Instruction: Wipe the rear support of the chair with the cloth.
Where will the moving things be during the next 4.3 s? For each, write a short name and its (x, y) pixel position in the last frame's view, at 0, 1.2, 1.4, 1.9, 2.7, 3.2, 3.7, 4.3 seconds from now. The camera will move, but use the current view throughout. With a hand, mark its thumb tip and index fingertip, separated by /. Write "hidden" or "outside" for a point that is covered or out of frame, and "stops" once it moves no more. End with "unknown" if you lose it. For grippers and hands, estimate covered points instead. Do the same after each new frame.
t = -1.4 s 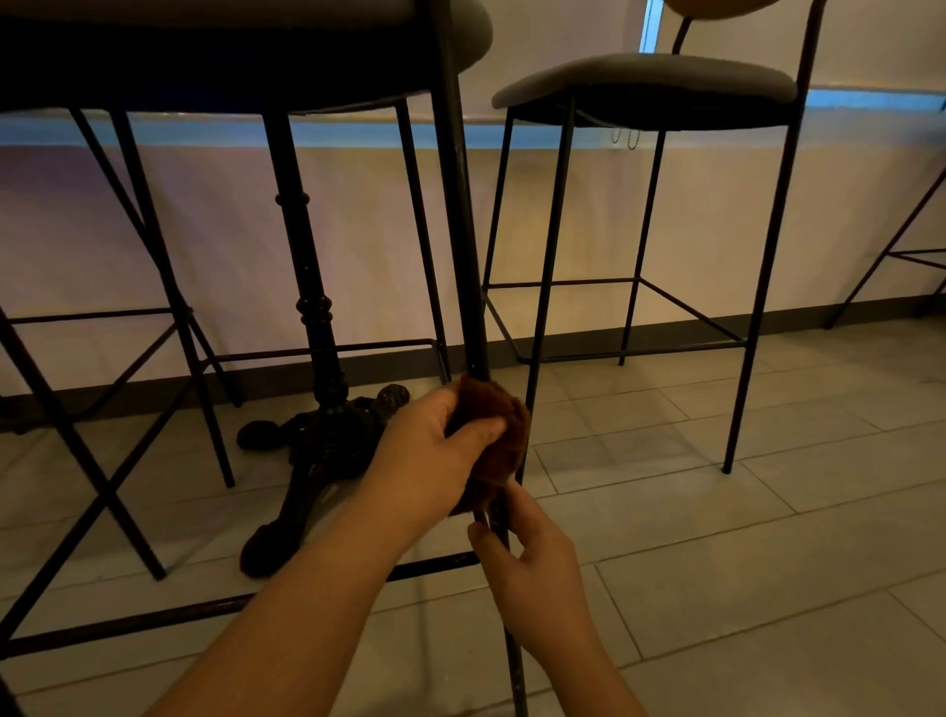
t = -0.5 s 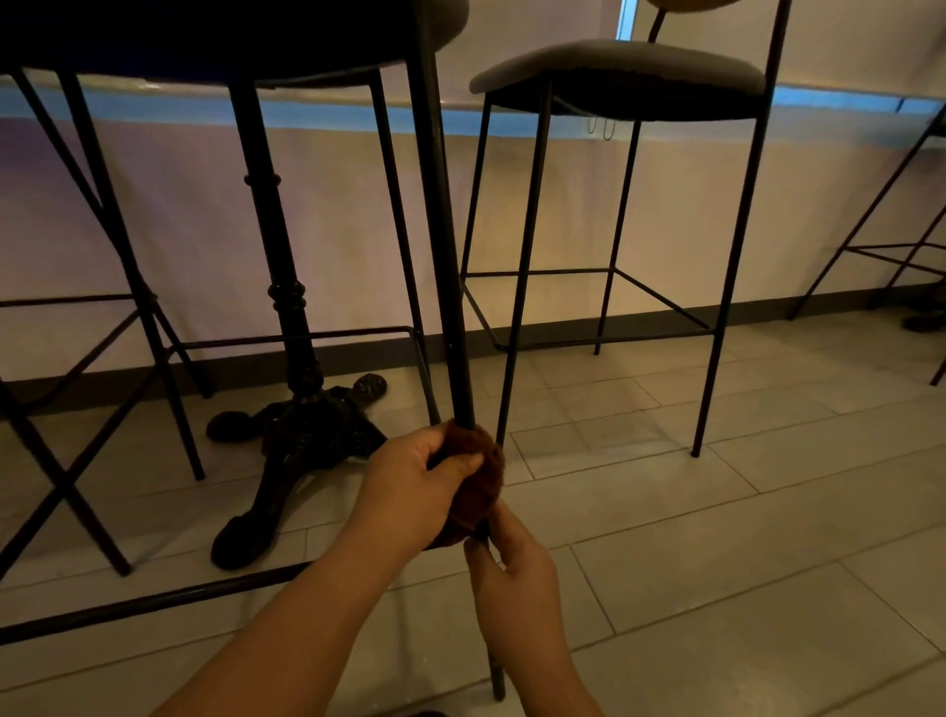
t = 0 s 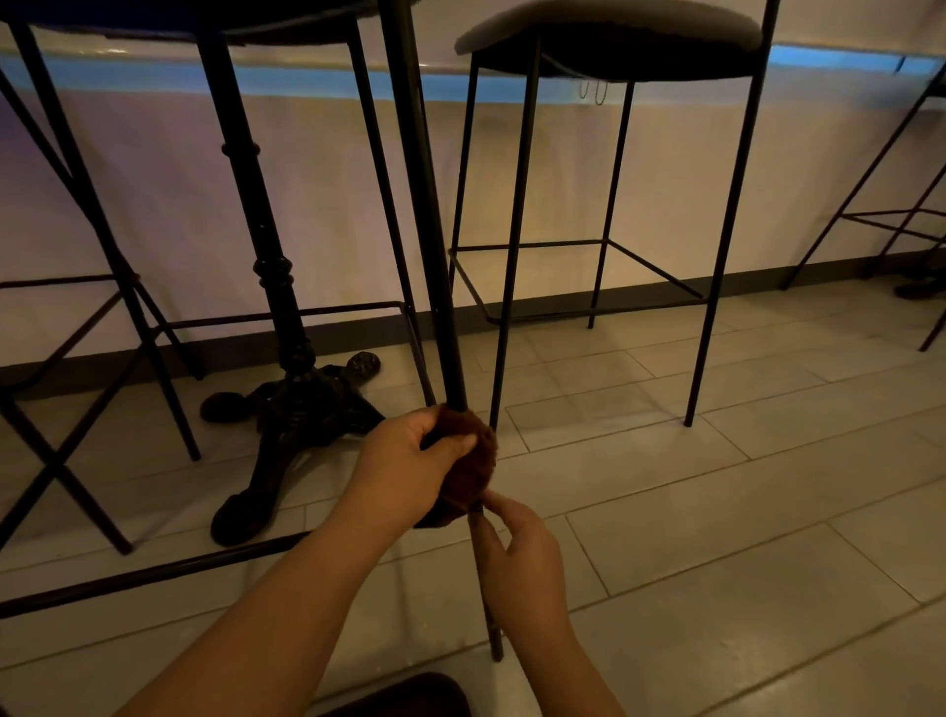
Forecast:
dark brown cloth: (464, 464) (477, 485) (481, 485) (487, 488) (481, 498) (475, 496) (482, 533) (477, 548)
left hand: (473, 429)/(477, 416) (483, 464)/(478, 439) (488, 459)/(476, 438) (460, 442)/(442, 415) (440, 494)/(468, 475) (437, 491)/(447, 449) (435, 496)/(452, 453) (411, 492)/(437, 440)
right hand: (470, 509)/(464, 481) (486, 534)/(480, 490) (490, 538)/(482, 491) (465, 502)/(506, 450) (502, 485)/(484, 462) (478, 484)/(462, 469) (473, 526)/(489, 498) (483, 536)/(491, 510)

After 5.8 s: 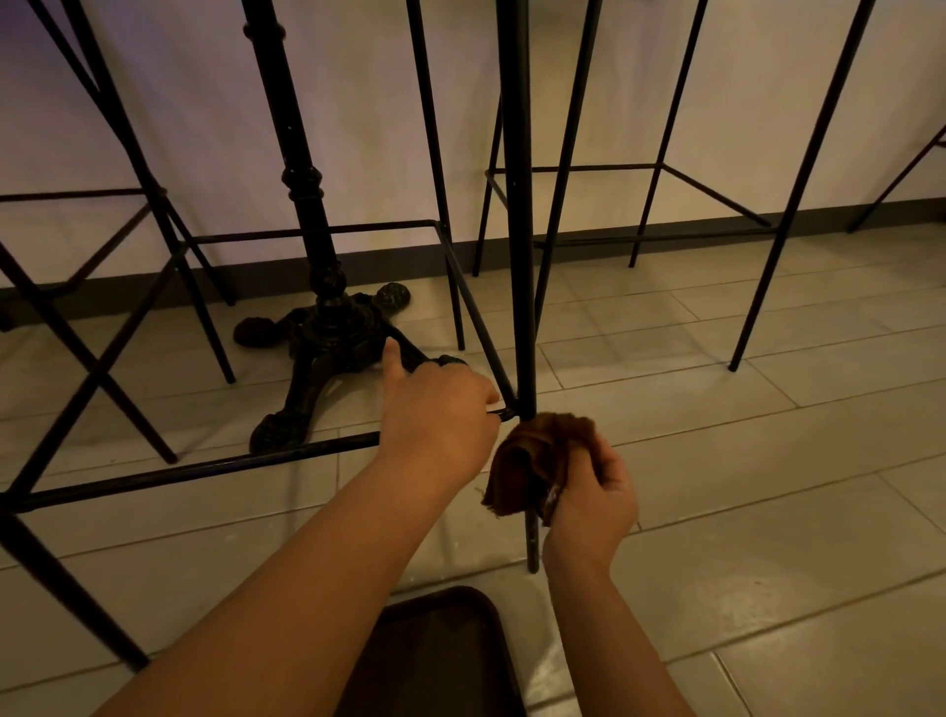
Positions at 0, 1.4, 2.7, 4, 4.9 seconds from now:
dark brown cloth: (535, 464) (525, 483) (529, 511) (540, 523) (542, 555)
left hand: (498, 399)/(499, 388) (535, 400)/(530, 390) (539, 437)/(546, 426) (546, 495)/(527, 445) (549, 542)/(534, 525)
right hand: (574, 441)/(576, 424) (536, 440)/(511, 461) (544, 483)/(521, 485) (570, 490)/(522, 487) (569, 570)/(560, 540)

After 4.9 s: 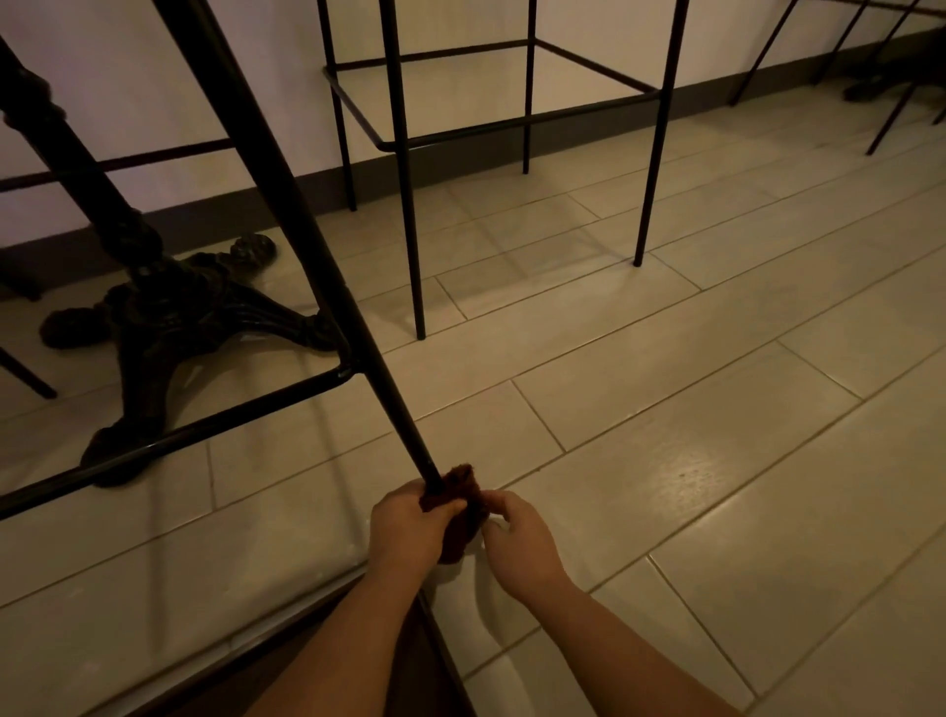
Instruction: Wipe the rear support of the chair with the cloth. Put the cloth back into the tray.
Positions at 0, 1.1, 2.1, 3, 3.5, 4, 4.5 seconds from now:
dark brown cloth: (458, 512) (455, 525) (425, 503) (447, 526) (403, 524) (328, 589) outside
left hand: (461, 497)/(445, 481) (461, 519)/(448, 496) (413, 422)/(414, 416) (419, 523)/(401, 460) (385, 492)/(378, 485) (314, 550)/(323, 467) outside
right hand: (490, 519)/(477, 490) (492, 536)/(478, 515) (442, 490)/(422, 458) (469, 494)/(435, 495) (488, 458)/(416, 483) (316, 499)/(295, 485) unknown

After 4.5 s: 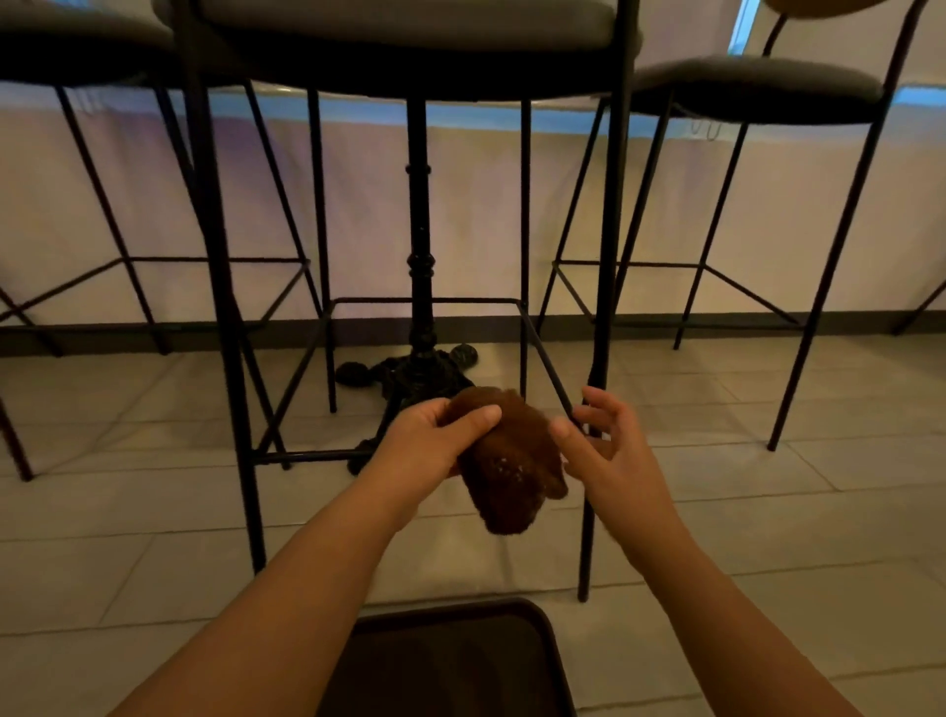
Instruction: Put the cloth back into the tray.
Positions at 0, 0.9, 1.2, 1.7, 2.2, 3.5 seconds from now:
dark brown cloth: (507, 458) (448, 429) (459, 409) (442, 482) (430, 653) outside
left hand: (498, 410)/(495, 408) (403, 382)/(400, 370) (413, 391)/(377, 355) (391, 451)/(391, 405) (398, 632)/(396, 589) outside/(419, 714)
right hand: (557, 427)/(577, 379) (490, 379)/(486, 363) (512, 356)/(524, 363) (496, 444)/(493, 400) (466, 621)/(464, 583) outside

